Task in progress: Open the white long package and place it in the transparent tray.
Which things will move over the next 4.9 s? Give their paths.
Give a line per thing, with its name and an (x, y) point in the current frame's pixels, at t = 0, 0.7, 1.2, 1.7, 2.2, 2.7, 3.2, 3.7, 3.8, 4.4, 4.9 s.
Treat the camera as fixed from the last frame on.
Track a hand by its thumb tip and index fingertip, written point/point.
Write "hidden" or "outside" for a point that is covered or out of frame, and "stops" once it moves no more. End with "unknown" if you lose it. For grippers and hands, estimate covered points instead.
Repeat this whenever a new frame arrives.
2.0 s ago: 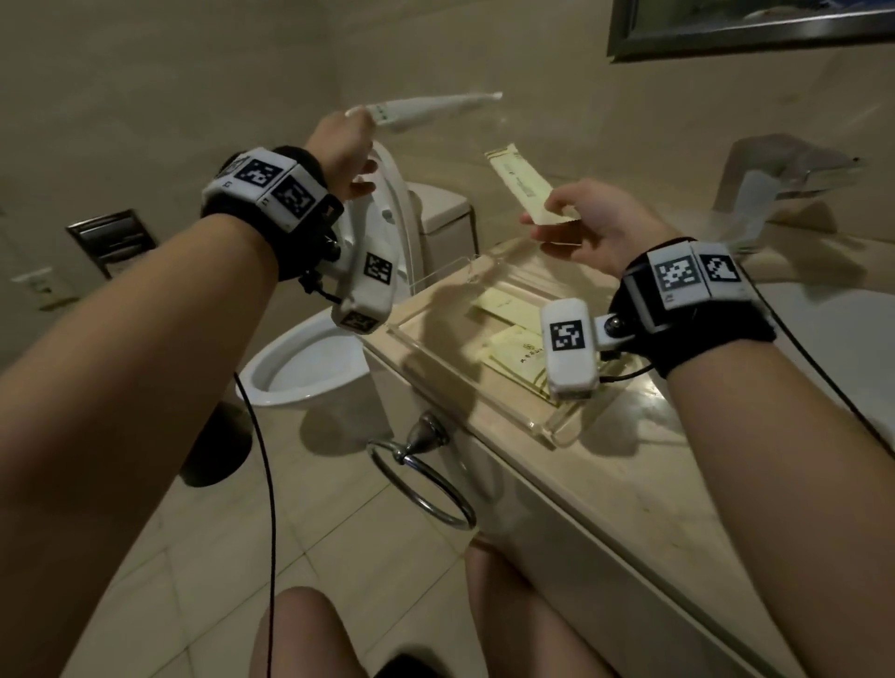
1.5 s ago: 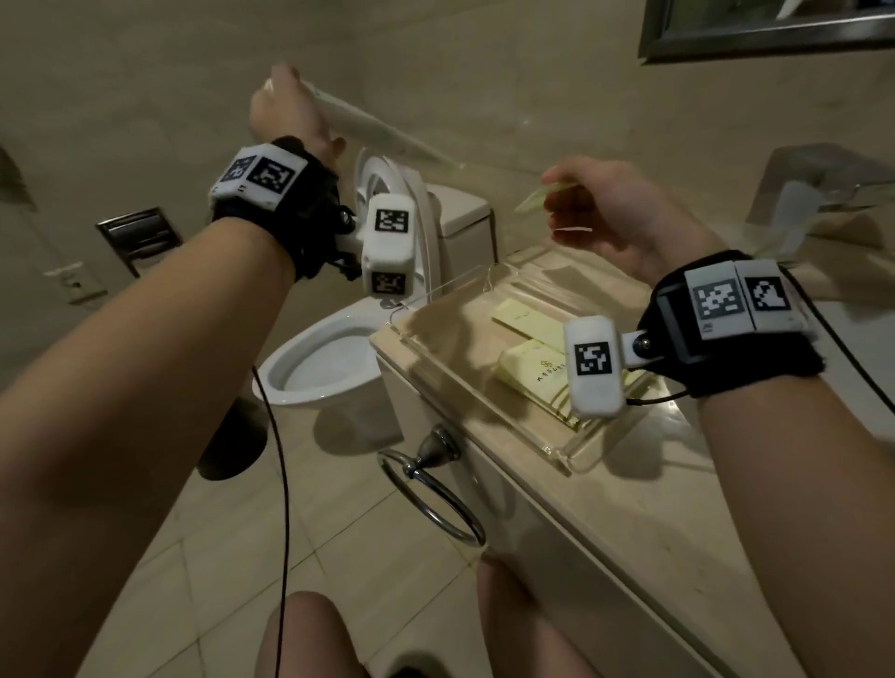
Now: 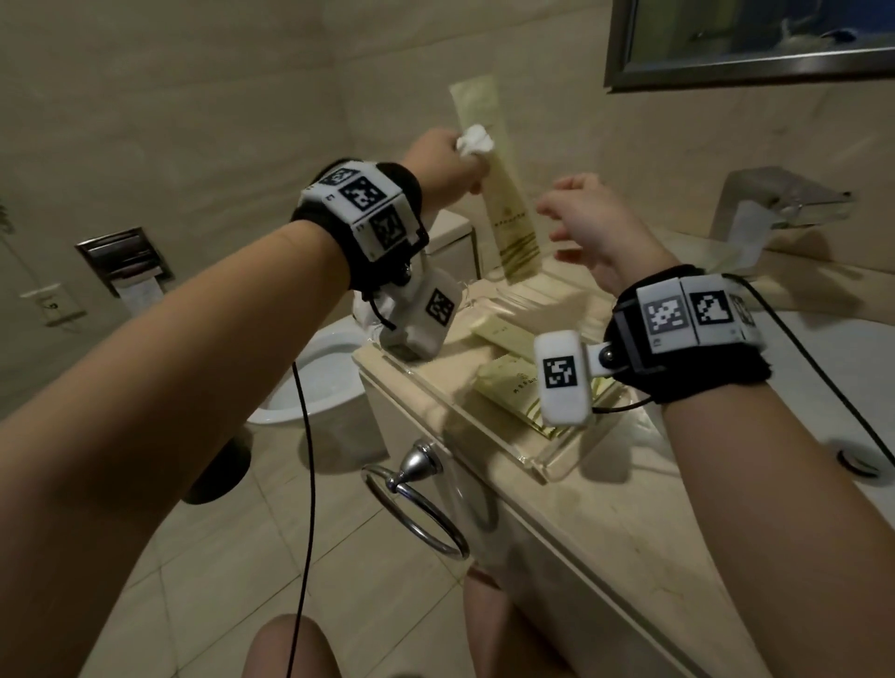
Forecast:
long white package: (474, 141) (405, 200) (283, 413) (378, 364) (463, 321) (508, 366) (510, 368) (500, 349) (483, 335) (460, 360) (488, 348)
long yellow package: (496, 182) (480, 259) (481, 376) (478, 396) (482, 396) (512, 413) (514, 413) (496, 406) (487, 403) (482, 405) (501, 409)
left hand: (478, 158)/(490, 161) (421, 229)/(424, 236) (415, 340)/(396, 338) (417, 359)/(394, 367) (476, 341)/(464, 329) (524, 395)/(500, 379) (517, 402)/(513, 382) (513, 378)/(505, 373) (496, 367)/(485, 366) (461, 391)/(442, 380) (494, 391)/(485, 362)
right hand: (532, 202)/(545, 184) (518, 288)/(501, 266) (535, 396)/(518, 388) (517, 406)/(535, 411) (542, 377)/(538, 371) (536, 394)/(520, 360) (548, 378)/(507, 348) (547, 378)/(512, 354) (537, 374)/(523, 362) (508, 436)/(508, 440) (521, 409)/(535, 379)

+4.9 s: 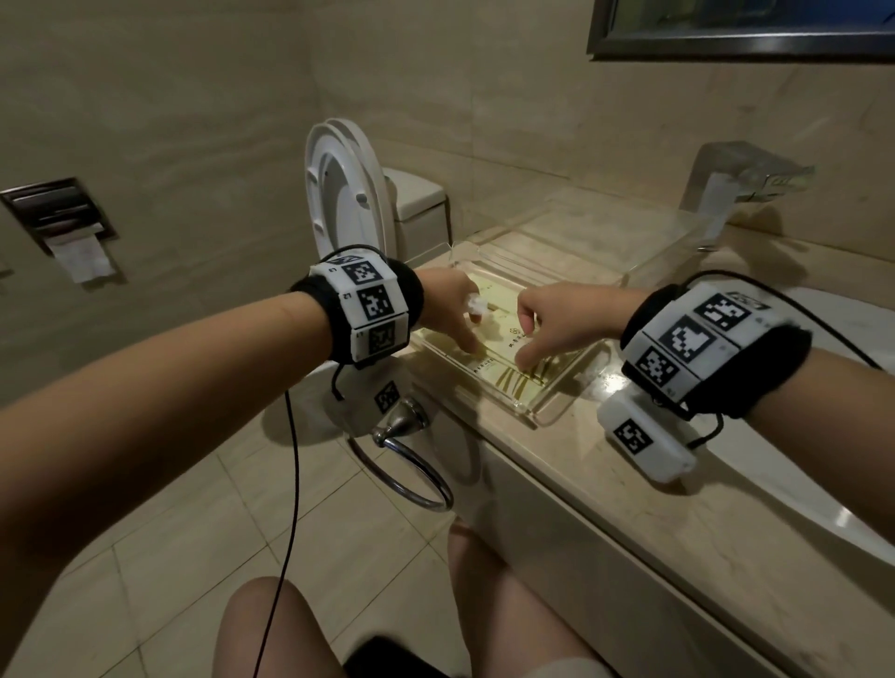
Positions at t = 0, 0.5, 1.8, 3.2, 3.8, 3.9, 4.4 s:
long white package: (477, 305) (470, 312) (336, 403) (328, 400) (428, 274) (438, 240) (440, 234)
left hand: (483, 346)/(473, 319) (471, 348)/(458, 331) (473, 339)/(469, 341) (488, 328)/(466, 332) (490, 213)/(489, 229) (482, 157)/(487, 178) (403, 123)/(415, 134)
right hand: (512, 362)/(525, 333) (507, 357)/(531, 342) (519, 356)/(543, 341) (514, 363)/(533, 359) (527, 289)/(527, 291) (494, 280)/(489, 276) (466, 296)/(451, 302)

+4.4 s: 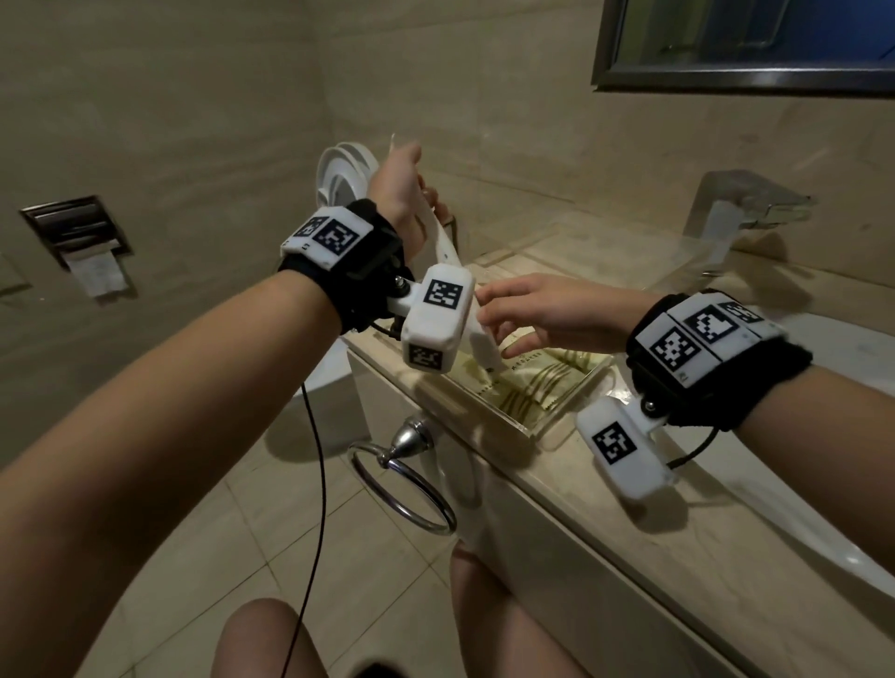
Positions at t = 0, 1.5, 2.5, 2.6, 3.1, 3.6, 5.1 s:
long white package: (447, 259) (472, 298) (478, 380) (486, 387) (485, 388) (490, 388) hidden
left hand: (414, 153)/(426, 164) (408, 266)/(434, 248) (446, 316)/(427, 290) (476, 337)/(450, 303) (463, 356)/(435, 338) (486, 355)/(446, 325) (549, 344)/(529, 343)
right hand: (473, 320)/(458, 325) (521, 374)/(513, 323) (520, 393)/(512, 386) (517, 395)/(511, 386) (521, 400)/(518, 392) (524, 402)/(515, 384) (697, 364)/(670, 370)

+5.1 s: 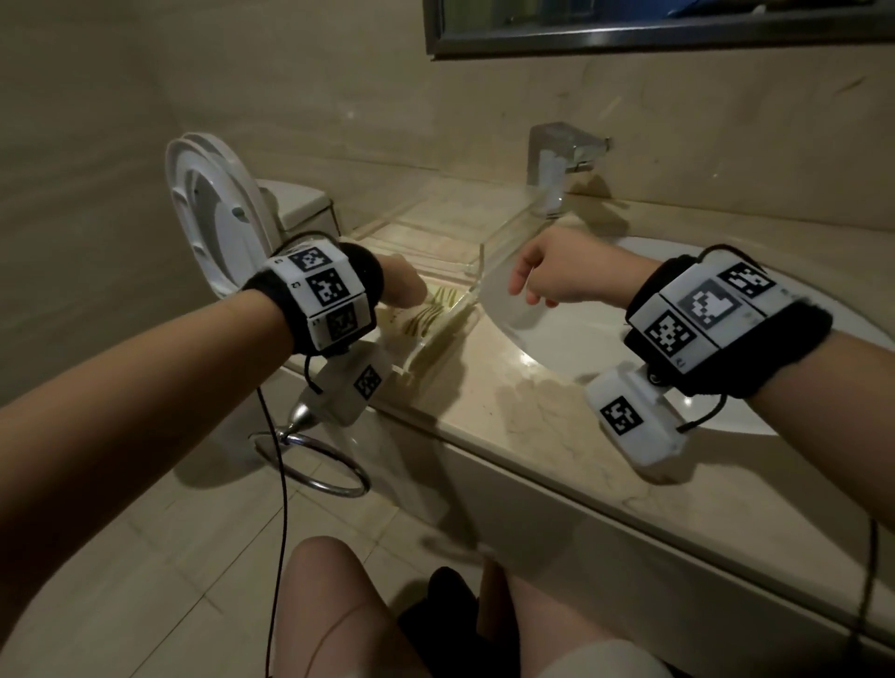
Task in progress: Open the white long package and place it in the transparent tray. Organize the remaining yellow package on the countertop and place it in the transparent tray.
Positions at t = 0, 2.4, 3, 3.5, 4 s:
left hand: (410, 292)/(397, 297) outside outside outside outside
right hand: (525, 283)/(509, 292) outside outside outside outside

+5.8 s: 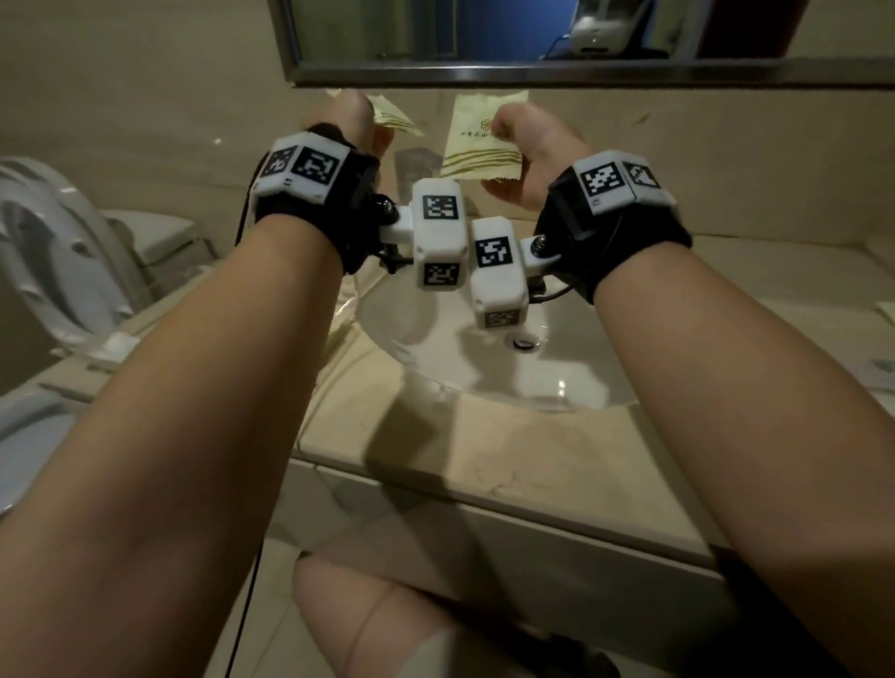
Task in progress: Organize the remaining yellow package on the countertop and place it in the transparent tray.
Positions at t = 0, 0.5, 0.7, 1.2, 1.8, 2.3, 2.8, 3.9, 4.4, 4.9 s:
small yellow sachet: hidden hidden hidden (63, 185) (69, 234) (124, 302) (157, 312) (190, 308) stops
small yellow sachet: (484, 136) (322, 167) (273, 177) (229, 212) (243, 249) (251, 257) (258, 268) (264, 273) (265, 269) (268, 279)
right hand: (487, 132)/(484, 135) (321, 166)/(319, 167) (268, 178)/(266, 178) (245, 226)/(240, 223) (249, 243)/(258, 247) (256, 251)/(263, 251) (260, 262)/(268, 261) (266, 267)/(272, 264) (268, 265)/(275, 260) (273, 272)/(277, 273)

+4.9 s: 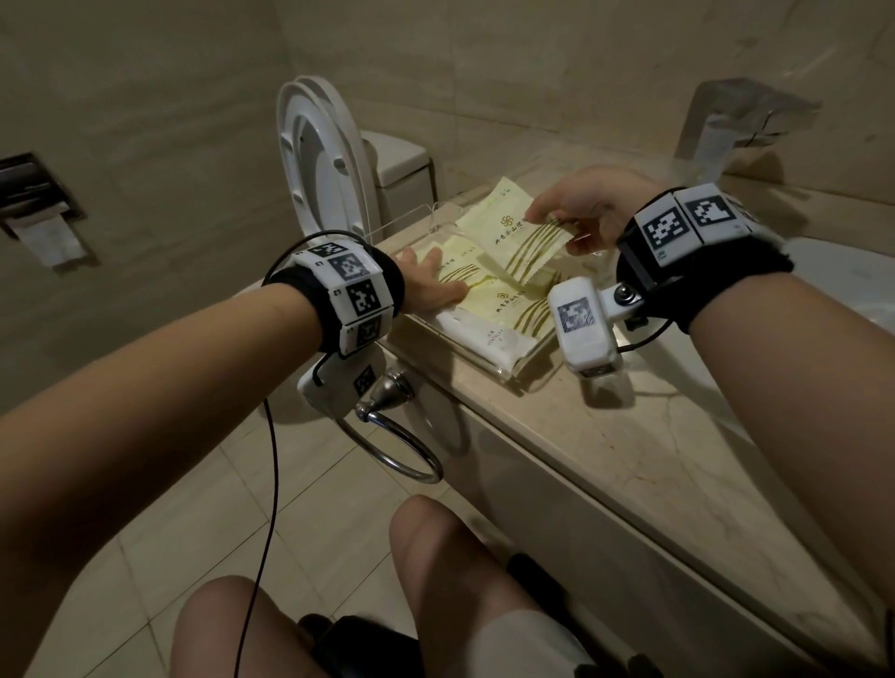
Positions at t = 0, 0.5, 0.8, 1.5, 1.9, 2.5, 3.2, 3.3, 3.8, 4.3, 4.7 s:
small yellow sachet: (512, 229) (509, 290) (515, 254) (440, 234) (456, 261) (456, 261) (456, 261) (456, 261) (456, 261) hidden hidden
left hand: (466, 286)/(434, 249) (441, 269)/(430, 243) (451, 270)/(445, 242) (379, 245)/(369, 261) (436, 262)/(413, 227) (461, 285)/(449, 246) (452, 274)/(448, 244) (446, 255)/(447, 225) (520, 175)/(529, 175) (647, 164)/(663, 170) (785, 183)/(811, 186)
right hand: (526, 225)/(533, 227) (521, 281)/(525, 279) (535, 238)/(534, 239) (467, 224)/(456, 220) (468, 237)/(451, 246) (482, 300)/(453, 297) (494, 300)/(439, 299) (496, 298)/(442, 301) (543, 258)/(505, 277) (675, 235)/(662, 240) (825, 253)/(822, 265)

